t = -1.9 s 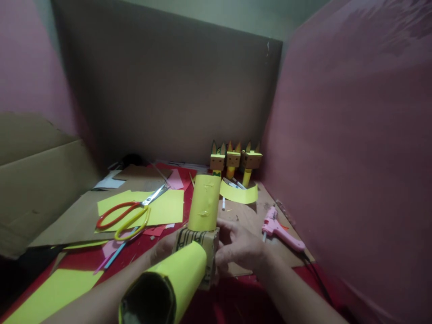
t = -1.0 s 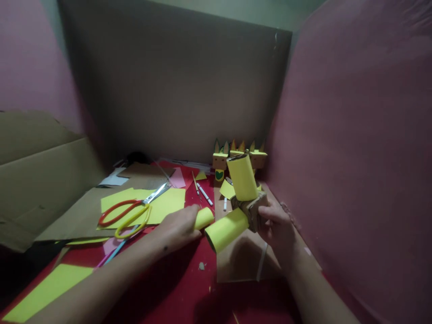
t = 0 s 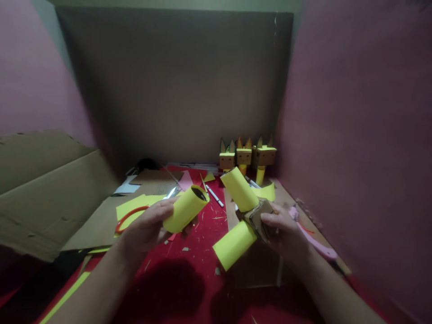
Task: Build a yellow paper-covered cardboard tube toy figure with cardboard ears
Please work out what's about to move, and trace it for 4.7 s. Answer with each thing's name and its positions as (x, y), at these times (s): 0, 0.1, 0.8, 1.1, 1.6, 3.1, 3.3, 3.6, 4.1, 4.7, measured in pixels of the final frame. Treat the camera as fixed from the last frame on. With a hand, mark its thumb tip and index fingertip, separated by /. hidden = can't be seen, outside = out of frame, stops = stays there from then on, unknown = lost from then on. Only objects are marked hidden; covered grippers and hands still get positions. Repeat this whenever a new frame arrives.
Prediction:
cardboard box figure with yellow tubes: (251, 218) (251, 218) (246, 221) (245, 223) (243, 225) (243, 224) (243, 225) (242, 226) stops
yellow paper-covered tube: (186, 209) (188, 209) (194, 214) (197, 215) (199, 216) (201, 217) (201, 217) (201, 217) (200, 221) (200, 221)
left hand: (178, 209)/(193, 217) (181, 212)/(196, 212) (196, 214)/(197, 202) (200, 216)/(201, 205) (204, 216)/(202, 206) (211, 218)/(204, 206) (211, 219)/(204, 207) (211, 221)/(204, 207) (209, 217)/(208, 216) (211, 217)/(208, 223)
right hand: (260, 216)/(248, 202) (259, 216)/(247, 201) (251, 220)/(248, 197) (248, 221)/(247, 197) (247, 224)/(246, 196) (244, 225)/(245, 197) unknown

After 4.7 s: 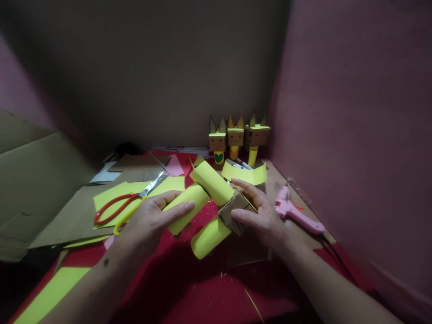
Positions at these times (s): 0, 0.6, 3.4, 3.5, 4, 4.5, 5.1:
cardboard box figure with yellow tubes: (230, 211) (229, 211) hidden (230, 227) (233, 227) stops
yellow paper-covered tube: (186, 207) (188, 206) (194, 212) (191, 213) (193, 217) (195, 217) (185, 222)
left hand: (198, 202)/(196, 208) (203, 202)/(201, 201) (180, 216)/(191, 191) (178, 217)/(189, 191) (181, 219)/(198, 199) (181, 223)/(198, 203) (174, 233)/(188, 193)

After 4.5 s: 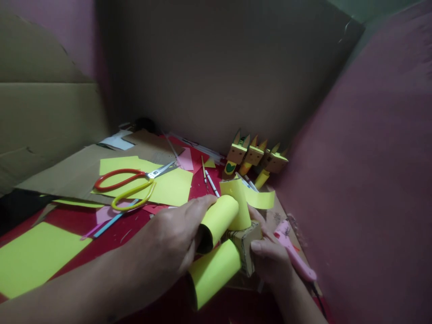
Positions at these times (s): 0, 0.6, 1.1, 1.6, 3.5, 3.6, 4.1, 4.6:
cardboard box figure with yellow tubes: (241, 244) (240, 246) (241, 247) (241, 247) (257, 244) (256, 235) (259, 198) (274, 196)
yellow paper-covered tube: (217, 222) (217, 226) (217, 226) (215, 228) (245, 215) (245, 206) (237, 176) (250, 177)
left hand: (202, 223)/(222, 209) (199, 231)/(230, 198) (202, 229)/(223, 203) (199, 226)/(225, 209) (223, 231)/(230, 194) (226, 226)/(227, 191) (237, 208)/(220, 189) (258, 225)/(236, 199)

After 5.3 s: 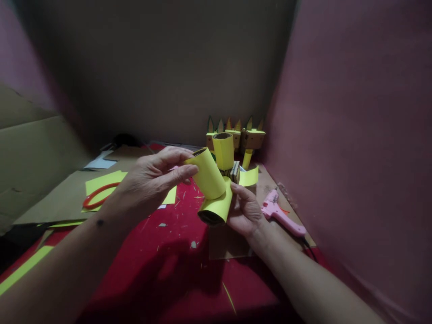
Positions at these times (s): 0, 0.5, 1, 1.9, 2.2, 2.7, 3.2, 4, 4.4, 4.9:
cardboard box figure with yellow tubes: (228, 176) (223, 179) (222, 178) (221, 177) (222, 176) (225, 177) (224, 154) (216, 177) (217, 178) (219, 180)
yellow paper-covered tube: (207, 174) (209, 178) (211, 184) (207, 187) (199, 192) (202, 195) (228, 178) (205, 191) (206, 195) (209, 197)
left hand: (201, 166)/(202, 166) (204, 175)/(204, 177) (215, 186)/(211, 191) (205, 173)/(199, 158) (204, 178)/(202, 173) (206, 183)/(203, 177) (191, 162)/(191, 163) (211, 189)/(206, 165) (210, 197)/(213, 179) (212, 199)/(217, 181)
right hand: (227, 185)/(220, 179) (226, 186)/(219, 181) (223, 184)/(216, 182) (223, 186)/(217, 183) (222, 186)/(218, 182) (223, 186)/(221, 182) (229, 187)/(218, 187) stops

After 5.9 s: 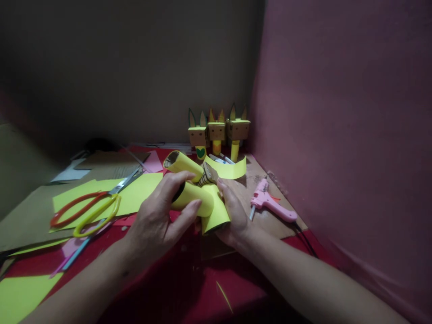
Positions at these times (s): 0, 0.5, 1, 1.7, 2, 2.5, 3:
cardboard box figure with yellow tubes: (206, 177) (210, 172) (186, 170) (127, 215) (127, 213) (138, 212) (142, 209)
yellow paper-covered tube: (192, 199) (186, 195) (183, 212) (159, 239) (158, 238) (170, 234) (170, 238)
left hand: (195, 198)/(197, 182) (185, 195)/(184, 170) (113, 153)/(112, 150) (96, 166)/(98, 171) (99, 171)/(102, 173) (138, 252)/(145, 226) (152, 235)/(150, 220)
right hand: (216, 180)/(198, 186) (213, 179)/(206, 181) (190, 190)/(201, 153) (154, 237)/(131, 185) (167, 223)/(142, 179) (179, 238)/(189, 176) (168, 246)/(169, 219)

